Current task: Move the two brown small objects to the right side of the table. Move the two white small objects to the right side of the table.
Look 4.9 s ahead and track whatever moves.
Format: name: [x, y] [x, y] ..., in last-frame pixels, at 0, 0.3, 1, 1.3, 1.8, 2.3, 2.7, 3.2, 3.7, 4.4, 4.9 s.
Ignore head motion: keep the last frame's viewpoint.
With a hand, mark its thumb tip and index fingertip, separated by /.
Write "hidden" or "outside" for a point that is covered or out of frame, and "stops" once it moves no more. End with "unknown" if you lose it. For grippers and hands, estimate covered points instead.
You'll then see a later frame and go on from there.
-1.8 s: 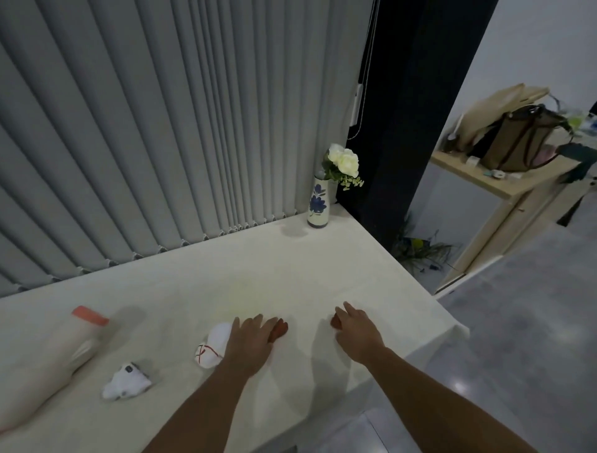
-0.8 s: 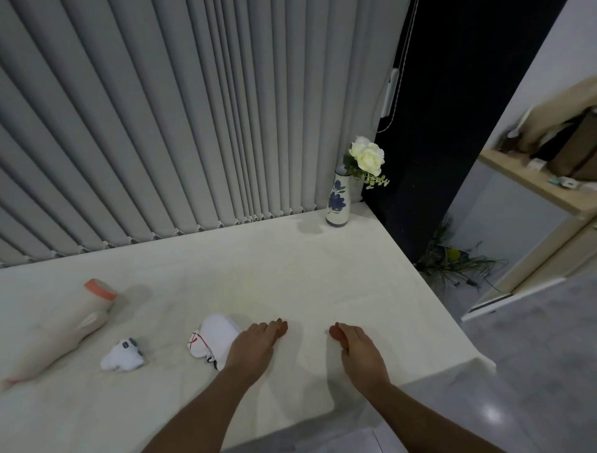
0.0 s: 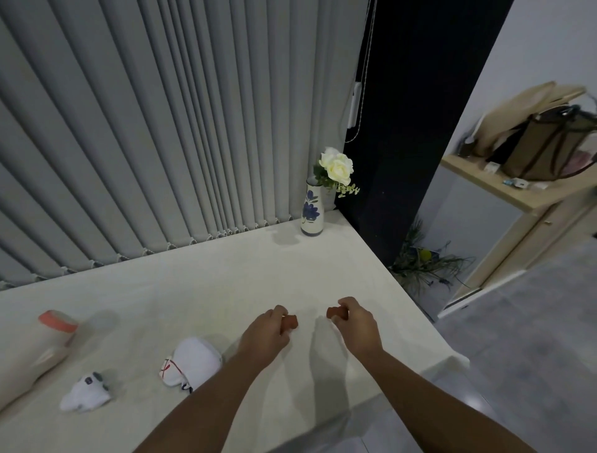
small brown figurine: [289, 322] [300, 322] [303, 314] [304, 312] stops
small brown figurine: [336, 313] [328, 321] [322, 316] stops
small white spotted figurine: [86, 394] [86, 394] [86, 394] [86, 394] [86, 394] [86, 394] [86, 394] [86, 394] [92, 391] [101, 386] [97, 379]
white cat figurine with red and purple cords: [190, 364] [190, 364] [190, 364] [190, 364] [190, 364] [190, 364] [190, 364] [190, 364] [190, 364] [197, 356] [192, 347]
left hand: [286, 328]/[285, 315] [298, 321]/[296, 312] [297, 309]/[305, 301] [297, 307]/[305, 304] [300, 310]/[300, 313] [293, 312]/[300, 313] [284, 313]/[289, 293] [207, 341]/[204, 316] [104, 396]/[94, 369] [91, 404]/[93, 368] [88, 392]/[94, 373]
right hand: [335, 316]/[339, 304] [330, 322]/[329, 310] [324, 320]/[324, 323] [325, 314]/[320, 321] [321, 317]/[318, 304] [320, 316]/[319, 303] [318, 312]/[323, 294] [251, 333]/[250, 306] [145, 395]/[157, 354] [166, 395]/[173, 367] [164, 368]/[181, 355]

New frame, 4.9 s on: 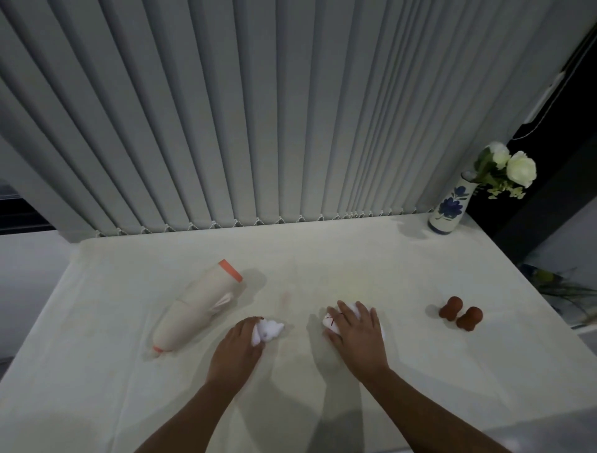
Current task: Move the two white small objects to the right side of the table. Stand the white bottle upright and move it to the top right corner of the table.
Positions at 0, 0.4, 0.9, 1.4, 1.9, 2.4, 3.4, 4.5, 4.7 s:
small white spotted figurine: [267, 331] [287, 319] [337, 285] [372, 279] [376, 280] [375, 281] [373, 280] [366, 281] [366, 281]
white cat figurine with red and purple cords: [347, 321] [350, 316] [382, 292] [406, 290] [415, 293] [409, 297] [405, 293] [420, 297] [420, 297]
left hand: [267, 341]/[263, 324] [281, 327]/[283, 314] [334, 289]/[331, 283] [372, 278]/[366, 270] [377, 277]/[374, 267] [377, 278]/[373, 269] [372, 278]/[370, 263] [171, 300]/[174, 288] [155, 312]/[164, 290]
right hand: [330, 336]/[336, 326] [341, 333]/[341, 310] [380, 294]/[376, 283] [401, 292]/[402, 288] [414, 292]/[411, 285] [406, 293]/[401, 287] [405, 294]/[396, 278] [217, 333]/[221, 293] [192, 337]/[201, 292]

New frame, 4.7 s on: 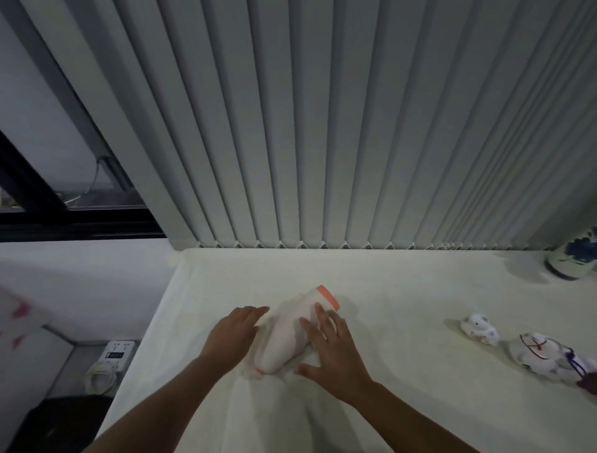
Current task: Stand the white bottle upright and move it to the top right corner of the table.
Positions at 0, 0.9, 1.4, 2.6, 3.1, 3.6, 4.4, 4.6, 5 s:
white bottle-shaped doll with orange base: [291, 331] [300, 308] [311, 298] [325, 280] [368, 281] [426, 278] [442, 282] stops
left hand: [256, 332]/[265, 311] [286, 334]/[288, 288] [309, 323]/[301, 285] [323, 285]/[318, 271] [366, 277]/[358, 269] [426, 268]/[415, 264] [450, 285]/[428, 272] [450, 289]/[430, 273] [446, 305]/[423, 273]
right hand: [295, 365]/[301, 318] [298, 312]/[310, 287] [318, 280]/[310, 278] [334, 274]/[327, 263] [381, 274]/[370, 265] [447, 262]/[426, 265] [471, 264]/[445, 269] [474, 269]/[449, 273] [467, 289]/[457, 274]

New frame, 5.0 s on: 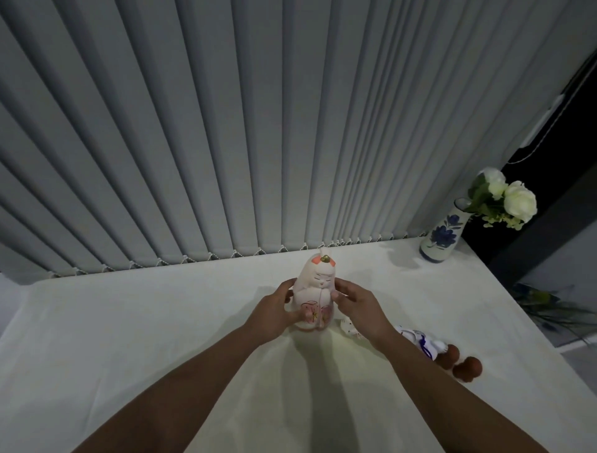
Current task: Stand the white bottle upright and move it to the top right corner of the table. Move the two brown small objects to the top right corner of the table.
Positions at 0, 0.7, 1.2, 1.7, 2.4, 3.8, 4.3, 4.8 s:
white bottle-shaped doll with orange base: [314, 290] [311, 278] [367, 249] [427, 241] [412, 227] stops
left hand: [314, 314]/[300, 280] [312, 294]/[309, 272] [378, 266]/[370, 242] [444, 255]/[435, 236] [420, 237]/[413, 224] [411, 242]/[399, 229] [463, 340]/[452, 305] [451, 364]/[455, 362]
right hand: [333, 295]/[324, 280] [320, 285]/[317, 264] [383, 256]/[378, 236] [446, 245]/[441, 227] [428, 233]/[425, 218] [437, 245]/[432, 234] [478, 324]/[470, 295] [476, 364]/[468, 352]

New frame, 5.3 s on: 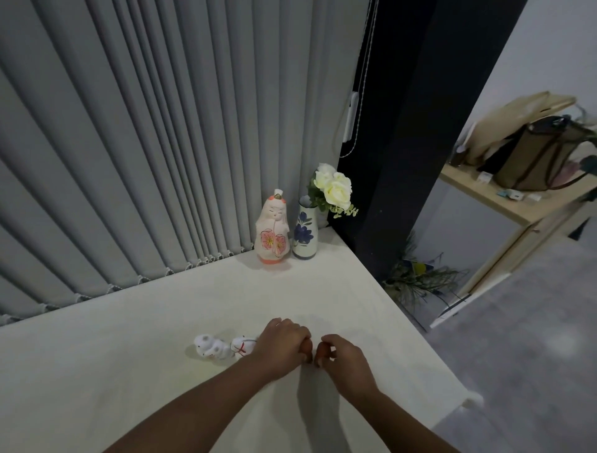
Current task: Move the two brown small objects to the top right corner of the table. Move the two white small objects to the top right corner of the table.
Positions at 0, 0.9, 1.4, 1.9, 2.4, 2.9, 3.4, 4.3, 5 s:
small brown figurine: [306, 349] [323, 276] [327, 264] stops
small brown figurine: [323, 352] [343, 268] [338, 257] stops
small white spotted figurine: [211, 346] [211, 346] [211, 346] [211, 346] [211, 346] [211, 346] [213, 345] [216, 341] [225, 321]
white cat figurine with red and purple cords: [244, 348] [244, 348] [244, 348] [244, 348] [244, 348] [244, 348] [244, 348] [249, 345] [250, 324]
left hand: [306, 353]/[306, 343] [329, 276]/[322, 265] [334, 259]/[329, 259] [334, 262]/[331, 262] [333, 265]/[325, 258] [310, 271]/[303, 257] [239, 309]/[235, 295] [205, 347]/[210, 323] [220, 325]/[223, 306]
right hand: [324, 357]/[320, 341] [350, 267]/[340, 263] [345, 256]/[337, 253] [342, 253]/[336, 255] [344, 252]/[339, 250] [344, 260]/[331, 250] [278, 342]/[273, 310] [243, 348]/[244, 332] [249, 328]/[248, 313]

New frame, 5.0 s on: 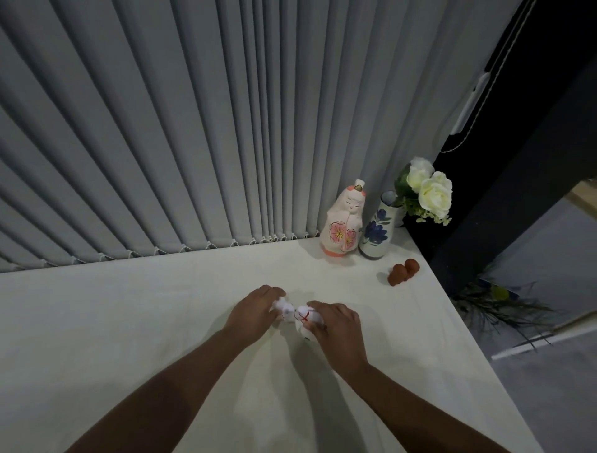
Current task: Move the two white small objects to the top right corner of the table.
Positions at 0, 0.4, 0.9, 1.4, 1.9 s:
small white spotted figurine: [283, 308] [299, 281] [309, 261] stops
white cat figurine with red and purple cords: [310, 321] [330, 287] [345, 270] stops
left hand: [277, 311]/[283, 293] [290, 280]/[297, 264] [296, 259]/[307, 247] stops
right hand: [307, 324]/[308, 308] [327, 287]/[327, 271] [343, 267]/[342, 252] [346, 269]/[347, 255] [345, 269]/[347, 256]

